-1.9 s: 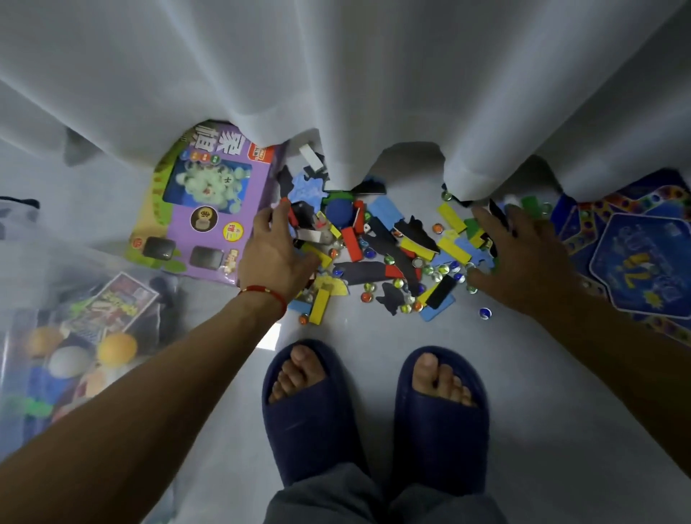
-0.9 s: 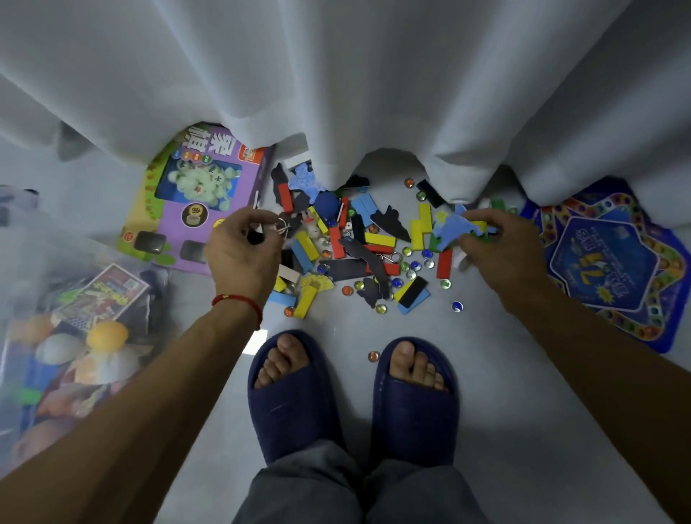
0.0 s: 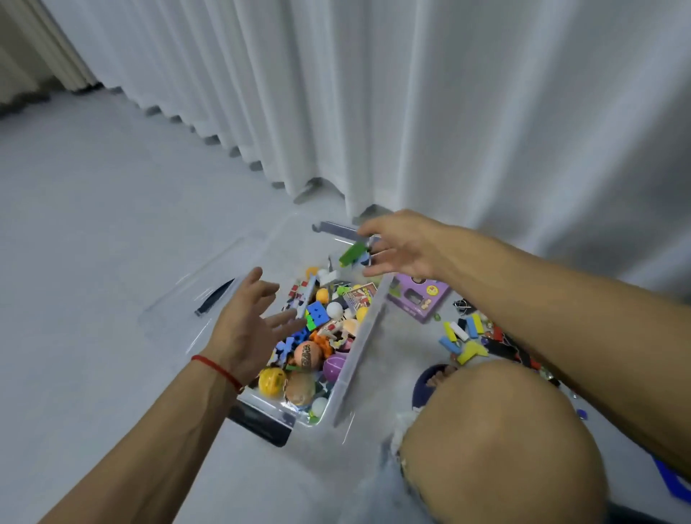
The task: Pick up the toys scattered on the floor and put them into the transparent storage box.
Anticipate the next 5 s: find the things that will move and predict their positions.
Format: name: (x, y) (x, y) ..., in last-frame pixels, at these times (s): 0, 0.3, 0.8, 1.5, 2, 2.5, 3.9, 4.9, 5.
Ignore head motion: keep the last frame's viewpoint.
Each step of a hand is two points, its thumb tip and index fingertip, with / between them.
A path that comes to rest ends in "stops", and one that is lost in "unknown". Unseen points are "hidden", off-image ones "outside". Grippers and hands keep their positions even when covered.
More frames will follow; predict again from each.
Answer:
bunch of white, blue and yellow blocks: (453, 338) (453, 338) (453, 338) (453, 338) (448, 345) (447, 345) (438, 304) hidden hidden
black cutout with orange marbles: hidden hidden hidden hidden (512, 346) (520, 353) (491, 328) hidden hidden
left hand: (280, 287)/(268, 270) (354, 299)/(358, 276) (445, 362)/(453, 354) (461, 365)/(468, 328) (444, 347)/(445, 339) (445, 348)/(444, 339) (446, 314)/(436, 315) (475, 341)/(479, 327) (481, 343)/(480, 326)
right hand: (357, 236)/(360, 235) (446, 279)/(442, 280) (483, 426)/(481, 404) (503, 383)/(500, 375) (490, 362)/(496, 357) (525, 350)/(522, 347) (489, 309)/(476, 306) (617, 372)/(616, 371) (601, 400)/(605, 388)

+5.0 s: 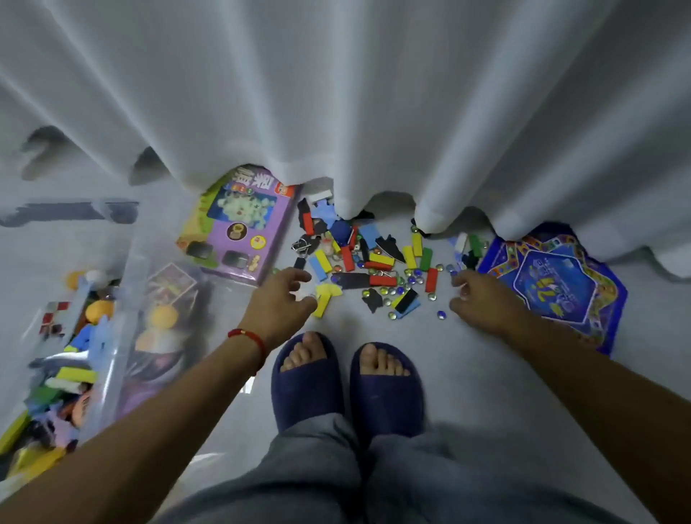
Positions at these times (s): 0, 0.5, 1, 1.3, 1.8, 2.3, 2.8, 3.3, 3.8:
white and green blocks with black cutouts: (468, 245) (462, 242) (448, 247) (453, 249) (465, 242) (394, 318) (386, 325) (384, 323) (358, 326)
handful of glass marbles: hidden hidden hidden hidden hidden (476, 325) (470, 341) (445, 312) (446, 313)
left hand: (313, 299)/(311, 275) (350, 265)/(349, 242) (352, 277)/(353, 251) (360, 281)/(362, 256) (379, 276)/(386, 260) (399, 295)/(417, 304) (391, 302)/(404, 309) (387, 302)/(401, 307) (367, 299)/(381, 302)
right hand: (451, 303)/(453, 286) (459, 249)/(475, 231) (447, 267)/(451, 245) (455, 255)/(457, 242) (452, 251)/(458, 237) (408, 316)/(411, 288) (463, 344)/(467, 343) (442, 315)/(445, 310) (449, 300)/(435, 297)

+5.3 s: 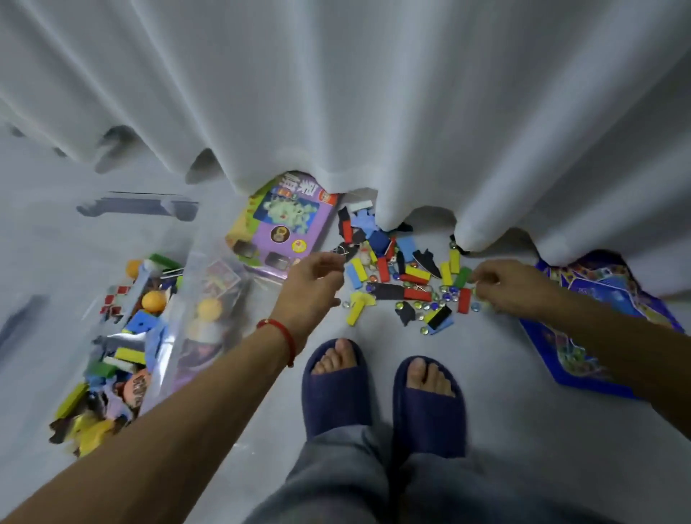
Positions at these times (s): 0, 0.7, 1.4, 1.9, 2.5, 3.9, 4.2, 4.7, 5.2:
bunch of blue and black cutouts: (364, 221) (364, 221) (375, 222) (371, 224) (343, 234) hidden hidden hidden hidden
left hand: (337, 277)/(345, 261) (373, 217)/(370, 185) (377, 223)/(374, 214) (374, 232)/(370, 219) (328, 215)/(331, 219) (263, 250)/(250, 205) (262, 251)/(250, 218) stops
right hand: (476, 288)/(469, 281) (465, 218)/(455, 207) (446, 258)/(447, 250) (451, 234)/(445, 235) (437, 241)/(419, 245) (390, 208)/(380, 188) (390, 214)/(369, 193) (388, 231)/(382, 220) (365, 259)/(368, 237)

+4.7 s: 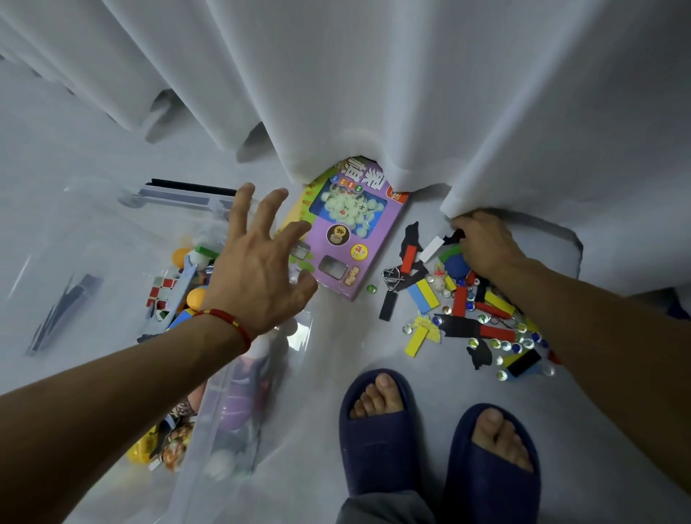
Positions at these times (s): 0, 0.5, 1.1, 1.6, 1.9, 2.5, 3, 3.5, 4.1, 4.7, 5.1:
dark blue round piece: (458, 266) (455, 264) (463, 248) (390, 236) (162, 262) (127, 352) stops
yellow block: (416, 340) (416, 340) (416, 340) (416, 340) (416, 340) (416, 340) (410, 334) (403, 339) hidden hidden (449, 373)
stack of black, yellow and blue blocks: (523, 363) (523, 363) (523, 363) (523, 363) (523, 363) (523, 363) (507, 360) (541, 353) (585, 410) (550, 420) (555, 423)
left hand: (318, 273)/(304, 232) (319, 273)/(301, 230) (319, 269)/(299, 228) (283, 249)/(271, 198) (122, 405)/(90, 385) (403, 394)/(404, 351) (430, 351)/(416, 319) (418, 340)/(410, 329) (495, 395)/(503, 387) (522, 397)/(527, 389) (480, 352)/(486, 357)
right hand: (466, 243)/(459, 226) (434, 278)/(441, 248) (448, 266)/(451, 248) (353, 243)/(356, 223) (14, 295)/(103, 305) (553, 425)/(540, 384) (519, 374)/(509, 347) (535, 360)/(541, 345) (569, 362)/(564, 390) (531, 415)/(534, 407) (538, 377)/(533, 388)

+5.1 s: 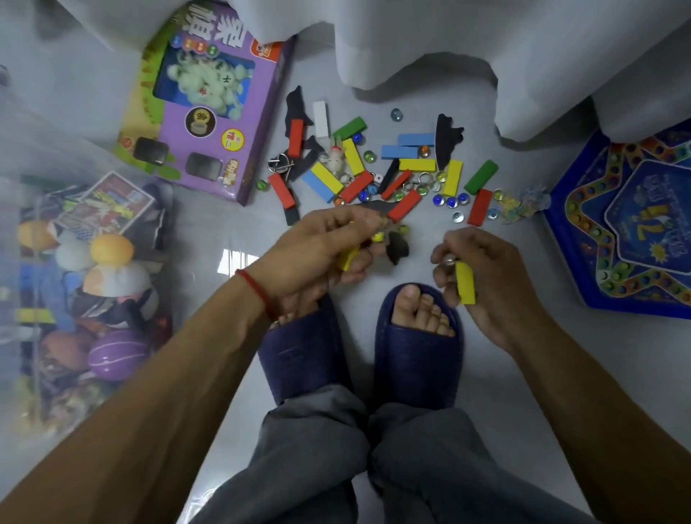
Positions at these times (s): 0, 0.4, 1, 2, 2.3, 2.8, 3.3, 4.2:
yellow block: (349, 257) (266, 292) outside hidden hidden hidden hidden hidden
stack of black, yellow and blue blocks: (464, 282) (387, 285) outside hidden hidden hidden hidden hidden
black cutout and red block: (296, 125) (296, 125) (296, 125) (296, 125) (296, 125) (296, 125) (288, 123) (272, 117)
left hand: (375, 223)/(385, 229) (266, 263)/(283, 269) outside (206, 214)/(220, 169) (369, 113)/(402, 77) (286, 59)/(319, 2) (314, 143)/(316, 87) (279, 107)/(260, 114)
right hand: (447, 240)/(441, 252) (345, 282)/(329, 274) outside (536, 94)/(507, 74) (423, 44)/(397, 11) (375, 96)/(359, 66) (381, 118)/(374, 111) (332, 154)/(334, 123)

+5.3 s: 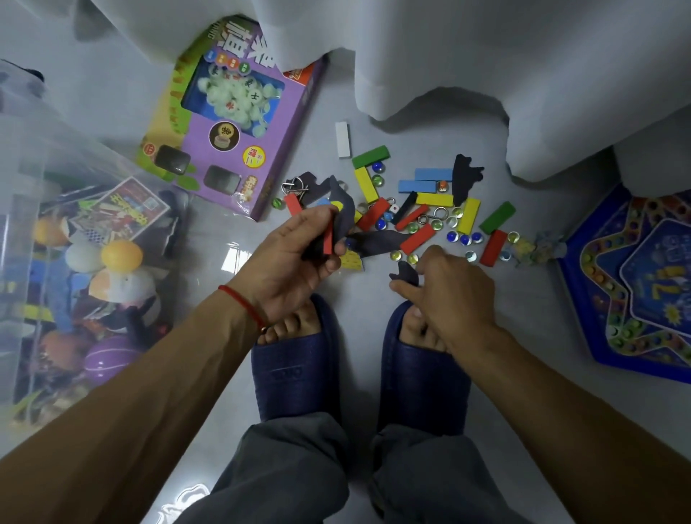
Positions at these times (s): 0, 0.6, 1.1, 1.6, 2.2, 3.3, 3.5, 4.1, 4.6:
black cutout and red block: (335, 221) (104, 300) hidden hidden hidden hidden hidden hidden hidden
small black cutout: (406, 274) (358, 295) hidden hidden hidden hidden hidden hidden hidden
pair of red and black blocks: (293, 205) (293, 205) (293, 205) (293, 205) (305, 214) (417, 285) (436, 298) (447, 327) (430, 294)
colorful cartoon cutout: (539, 250) (539, 250) (539, 250) (539, 250) (507, 257) (532, 271) (462, 291) (412, 341) (394, 316)
left hand: (327, 213)/(340, 212) (131, 320)/(125, 268) outside (314, 263)/(300, 226) (312, 218)/(310, 199) (413, 280)/(430, 269) (450, 254)/(466, 279) (448, 299)/(466, 317) (421, 269)/(448, 272)
right hand: (392, 275)/(424, 263) (325, 289)/(321, 289) unknown

